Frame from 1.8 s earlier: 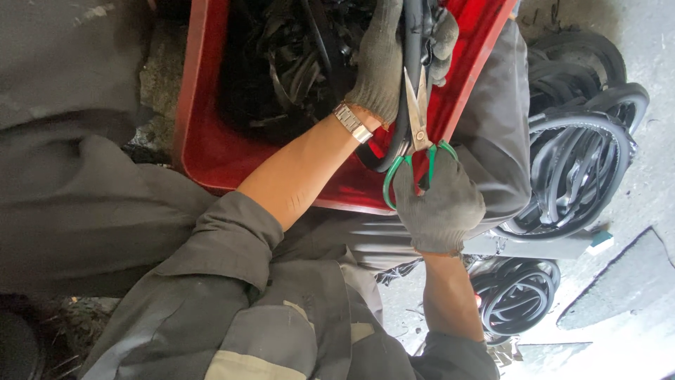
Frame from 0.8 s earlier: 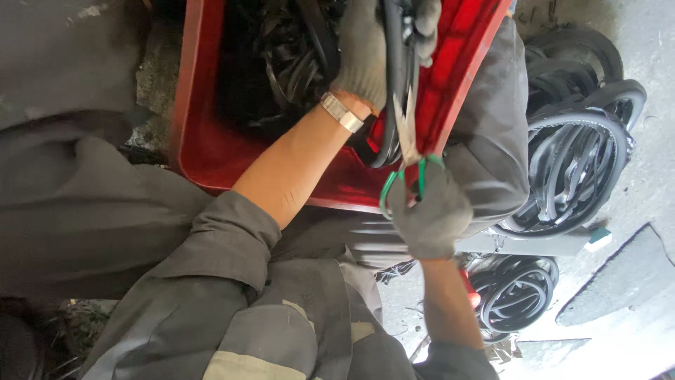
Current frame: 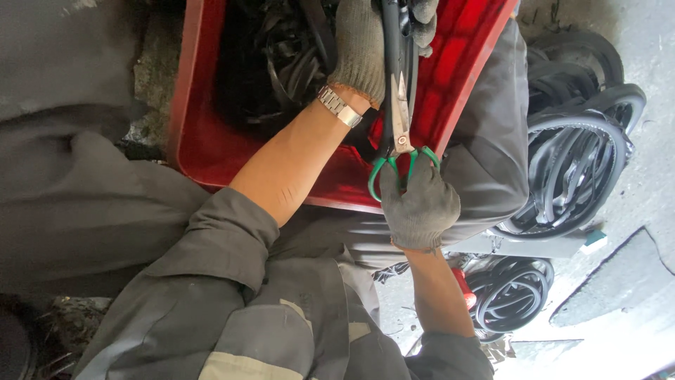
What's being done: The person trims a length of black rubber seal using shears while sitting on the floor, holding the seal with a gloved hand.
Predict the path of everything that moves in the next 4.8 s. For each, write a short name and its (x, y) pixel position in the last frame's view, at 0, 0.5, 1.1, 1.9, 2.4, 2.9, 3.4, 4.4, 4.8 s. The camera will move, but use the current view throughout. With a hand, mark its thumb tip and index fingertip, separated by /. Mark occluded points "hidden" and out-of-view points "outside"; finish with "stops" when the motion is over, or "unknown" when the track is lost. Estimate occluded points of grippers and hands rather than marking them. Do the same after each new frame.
green-handled metal shears: (402, 142) (435, 123) (413, 161) (384, 160) (382, 153) (384, 151) (388, 149) (389, 131) (391, 125)
black rubber seal loop: (394, 51) (407, 53) (424, 45) (392, 46) (389, 45) (390, 45) (389, 46) (391, 40) (390, 36)
left hand: outside outside/(423, 6) outside/(429, 12) outside outside stops
right hand: (385, 163)/(415, 155) (408, 144)/(423, 128) (391, 180)/(402, 162) (372, 183)/(389, 167) (369, 174)/(390, 160) (368, 171)/(390, 158) (372, 171)/(394, 157) (369, 154)/(397, 140) (372, 147)/(402, 131)

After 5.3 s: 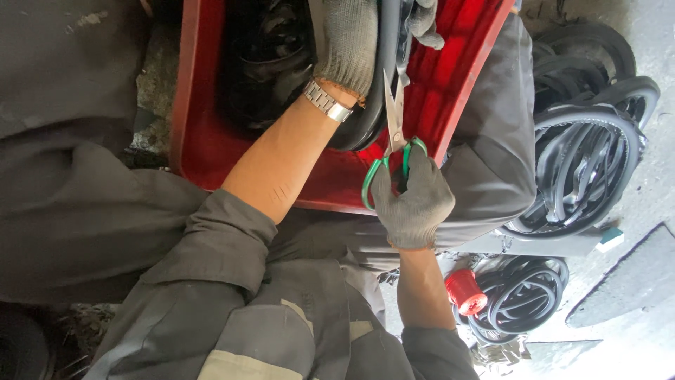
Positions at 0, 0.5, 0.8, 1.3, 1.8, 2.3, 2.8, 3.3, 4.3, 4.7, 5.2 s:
green-handled metal shears: (397, 139) (402, 113) (404, 108) (411, 120) (418, 160) (413, 128) (416, 127) (420, 117) (406, 146) (408, 137) (406, 127)
black rubber seal loop: (390, 42) (398, 33) (398, 31) (400, 38) (411, 42) (420, 35) (420, 29) (418, 20) (402, 38) stops
left hand: outside outside outside outside outside outside/(440, 7) outside/(437, 10) outside/(442, 8) outside outside outside
right hand: (384, 157)/(408, 141) (382, 141)/(407, 127) (387, 138)/(408, 127) (401, 143)/(412, 136) (420, 190)/(391, 176) (434, 157)/(389, 153) (436, 157)/(389, 157) (460, 148)/(389, 165) (397, 171)/(405, 156) (397, 163)/(413, 145) (394, 154)/(416, 137)

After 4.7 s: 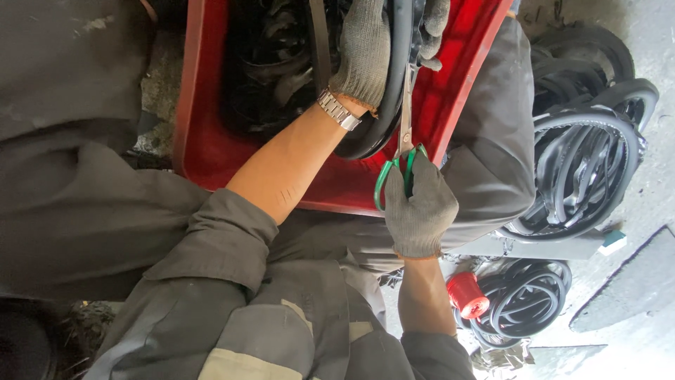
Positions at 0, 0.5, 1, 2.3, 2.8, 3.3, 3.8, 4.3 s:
green-handled metal shears: (406, 141) (404, 131) (410, 119) (478, 102) (408, 115) (409, 172) (396, 138) (398, 133)
black rubber seal loop: (401, 47) (396, 46) (401, 45) (414, 57) (392, 49) (418, 58) (401, 51) (400, 46)
left hand: outside/(416, 5) outside/(422, 7) outside/(424, 12) outside/(437, 24) outside outside/(429, 9) (387, 13)/(392, 2) (388, 14)/(394, 11)
right hand: (396, 167)/(411, 149) (393, 158)/(414, 141) (397, 148)/(419, 129) (473, 125)/(459, 120) (378, 144)/(400, 122) (383, 194)/(400, 170) (375, 164)/(412, 143) (376, 159)/(411, 140)

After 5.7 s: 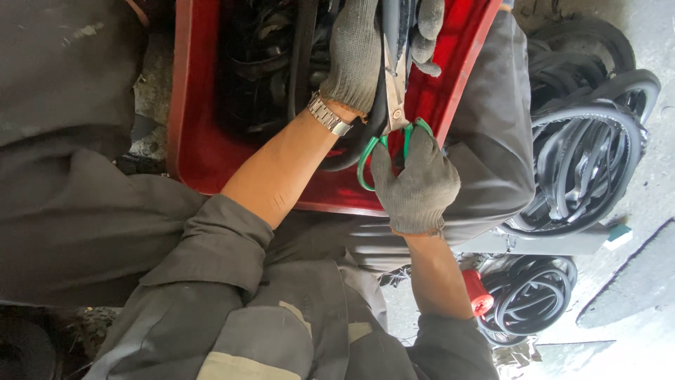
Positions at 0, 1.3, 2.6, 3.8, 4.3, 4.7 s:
green-handled metal shears: (397, 116) (412, 100) (408, 176) (407, 147) (400, 159) (397, 154)
black rubber seal loop: (393, 30) (408, 30) (424, 50) (416, 52) (410, 49) (407, 50)
left hand: (371, 9)/(387, 17) outside/(426, 19) outside/(469, 32) outside/(431, 30) (386, 3)/(402, 13) (387, 1)/(408, 21)
right hand: (378, 145)/(409, 126) (394, 131)/(422, 113) (399, 195)/(412, 182) (395, 167)/(414, 157) (389, 178)/(409, 164) (383, 176)/(403, 164)

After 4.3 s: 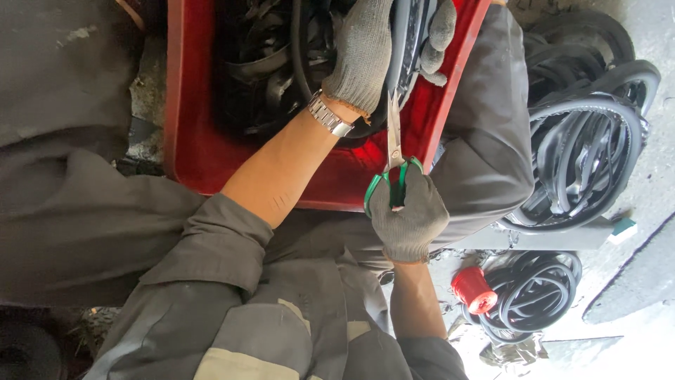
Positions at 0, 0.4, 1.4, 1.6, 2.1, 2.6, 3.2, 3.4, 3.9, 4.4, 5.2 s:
green-handled metal shears: (395, 156) (393, 151) (394, 143) (395, 139) (398, 132) (412, 115) (480, 135) (437, 129) (417, 141) (412, 155) (400, 147)
black rubber seal loop: (405, 44) (402, 45) (405, 42) (406, 43) (407, 40) (418, 35) (406, 47) (406, 46) (381, 52) (369, 53) (398, 43)
left hand: outside/(397, 8) outside/(403, 16) (382, 2)/(398, 13) (380, 6)/(398, 13) (387, 8)/(401, 14) outside/(440, 42) outside/(430, 23) outside/(430, 25) outside outside/(366, 16) outside/(397, 4)
right hand: (385, 176)/(405, 161) (379, 174)/(399, 161) (379, 163)/(400, 157) (380, 158)/(401, 154) (382, 153)/(402, 148) (392, 141)/(411, 139) (465, 154)/(448, 145) (447, 145)/(421, 143) (450, 163)/(406, 160) (398, 174)/(415, 169) (389, 172)/(406, 152)

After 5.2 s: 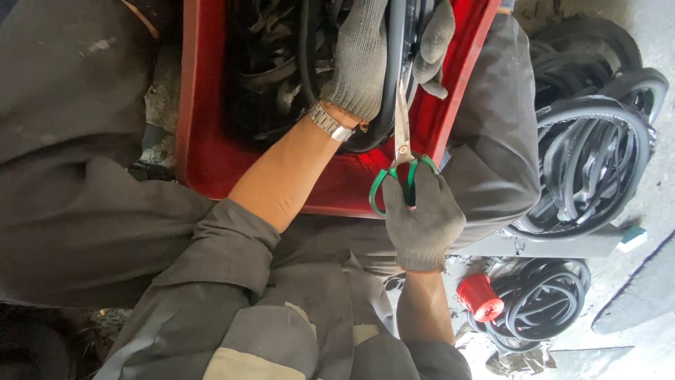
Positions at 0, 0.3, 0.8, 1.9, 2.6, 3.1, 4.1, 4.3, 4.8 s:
green-handled metal shears: (403, 151) (402, 146) (400, 141) (402, 128) (410, 114) (414, 99) (537, 70) (479, 65) (413, 127)
black rubber seal loop: (401, 51) (400, 49) (400, 49) (403, 43) (408, 44) (407, 46) (423, 52) (412, 50) (368, 54)
left hand: (375, 3)/(400, 13) (374, 8)/(396, 20) (381, 17)/(396, 25) (387, 11)/(414, 33) outside/(430, 40) (392, 2)/(428, 39) outside/(472, 27) outside/(449, 40) outside
right hand: (392, 176)/(408, 157) (388, 169)/(408, 151) (386, 163)/(410, 148) (384, 153)/(408, 146) (389, 142)/(414, 144) (393, 130)/(419, 132) (539, 102)/(496, 95) (520, 99)/(466, 105) (437, 160)/(403, 152)

